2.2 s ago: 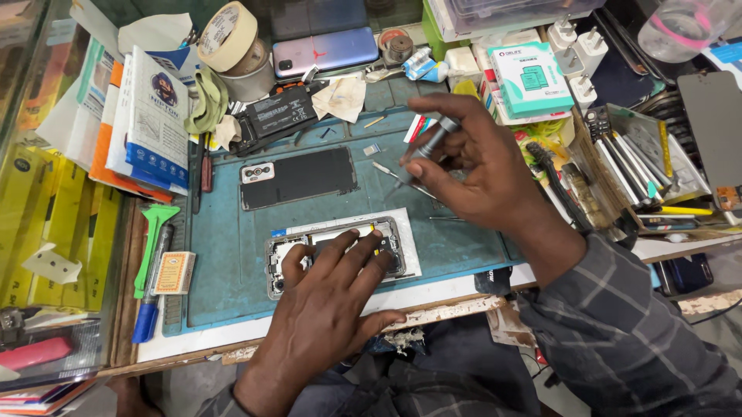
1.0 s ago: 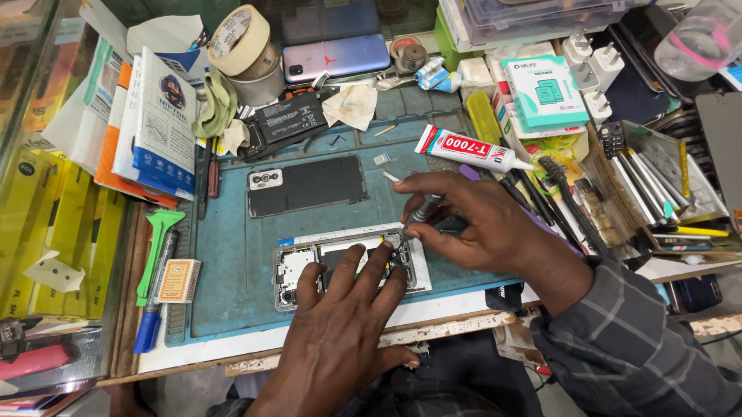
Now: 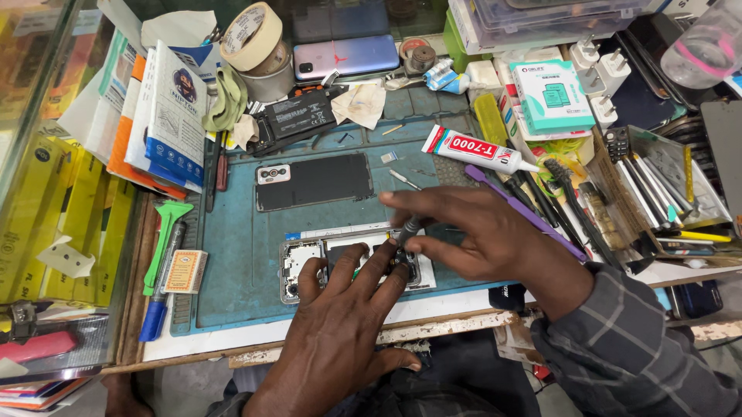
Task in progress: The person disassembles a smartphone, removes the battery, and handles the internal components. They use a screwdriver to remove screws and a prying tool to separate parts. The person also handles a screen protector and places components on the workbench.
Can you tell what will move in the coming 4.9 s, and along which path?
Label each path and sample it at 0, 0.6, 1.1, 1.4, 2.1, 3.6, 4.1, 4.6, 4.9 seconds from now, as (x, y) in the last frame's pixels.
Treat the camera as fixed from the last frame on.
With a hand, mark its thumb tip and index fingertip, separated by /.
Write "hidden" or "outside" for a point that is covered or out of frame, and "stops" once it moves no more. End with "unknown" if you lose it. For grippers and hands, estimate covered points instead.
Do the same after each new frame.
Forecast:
grey precision screwdriver: (408, 231) (409, 223) (405, 223) (410, 228) (408, 227) (432, 198) (434, 195) (415, 159) (393, 163)
left hand: (415, 370)/(403, 263) (414, 369)/(401, 267) (413, 369)/(399, 267) (412, 367)/(401, 265) (414, 369)/(400, 268) (421, 363)/(396, 251) (427, 356)/(397, 255) (352, 330)/(311, 270) (341, 316)/(297, 264)
right hand: (408, 249)/(388, 196) (405, 250)/(383, 192) (404, 248)/(385, 190) (405, 252)/(383, 200) (407, 251)/(386, 197) (423, 216)/(417, 154) (426, 212)/(422, 148) (403, 173)/(402, 118) (384, 182)/(380, 130)

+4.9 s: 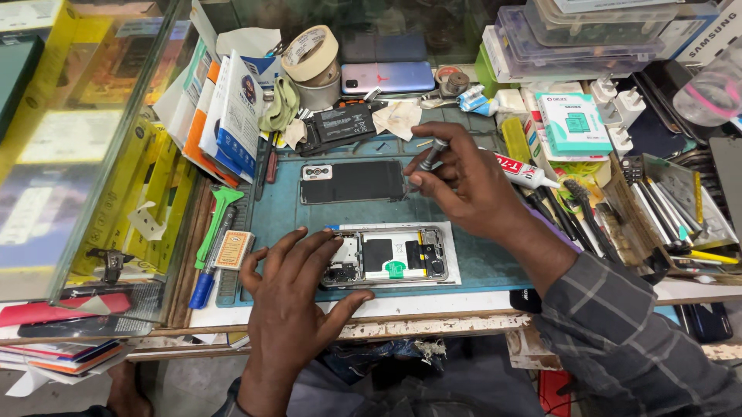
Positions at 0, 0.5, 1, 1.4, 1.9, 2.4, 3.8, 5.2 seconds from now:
grey precision screwdriver: (428, 162) (404, 189) (380, 197) (365, 211) (357, 221) (358, 225) (378, 207) (343, 206)
left hand: (369, 295)/(334, 244) (374, 294)/(337, 242) (339, 270)/(331, 241) (338, 268)/(335, 256) (321, 255)/(325, 250) (319, 253)/(325, 252) (342, 269)/(328, 239) (394, 305)/(335, 255)
right hand: (418, 179)/(419, 133) (398, 201)/(392, 160) (375, 209)/(370, 160) (363, 219)/(356, 171) (363, 233)/(364, 197) (359, 240)/(356, 206) (378, 218)/(373, 170) (340, 224)/(323, 180)

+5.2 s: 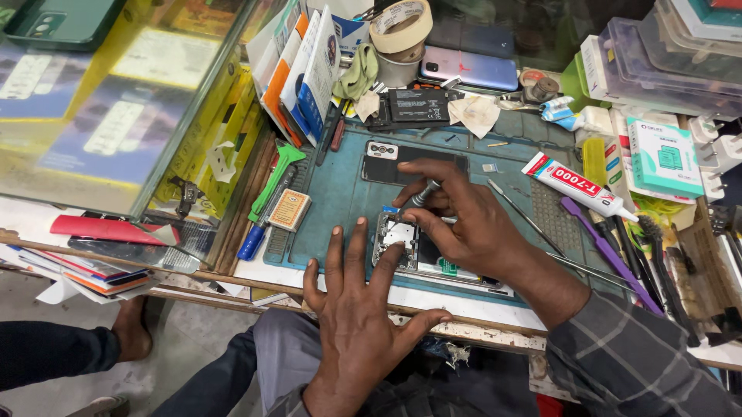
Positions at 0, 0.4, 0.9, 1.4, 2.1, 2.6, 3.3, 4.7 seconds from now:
grey precision screwdriver: (420, 198) (405, 199) (399, 206) (396, 204) (408, 204) (406, 207) (405, 213) (558, 197)
left hand: (447, 312)/(394, 246) (445, 310)/(392, 246) (445, 308)/(392, 245) (440, 309)/(392, 245) (419, 298)/(370, 239) (416, 298)/(366, 238) (414, 298)/(365, 237) (408, 310)/(361, 244)
right hand: (410, 215)/(407, 166) (397, 222)/(387, 163) (385, 229)/(371, 172) (383, 224)/(370, 172) (390, 223)/(381, 167) (388, 226)/(378, 169) (386, 228)/(373, 179) (472, 270)/(465, 203)

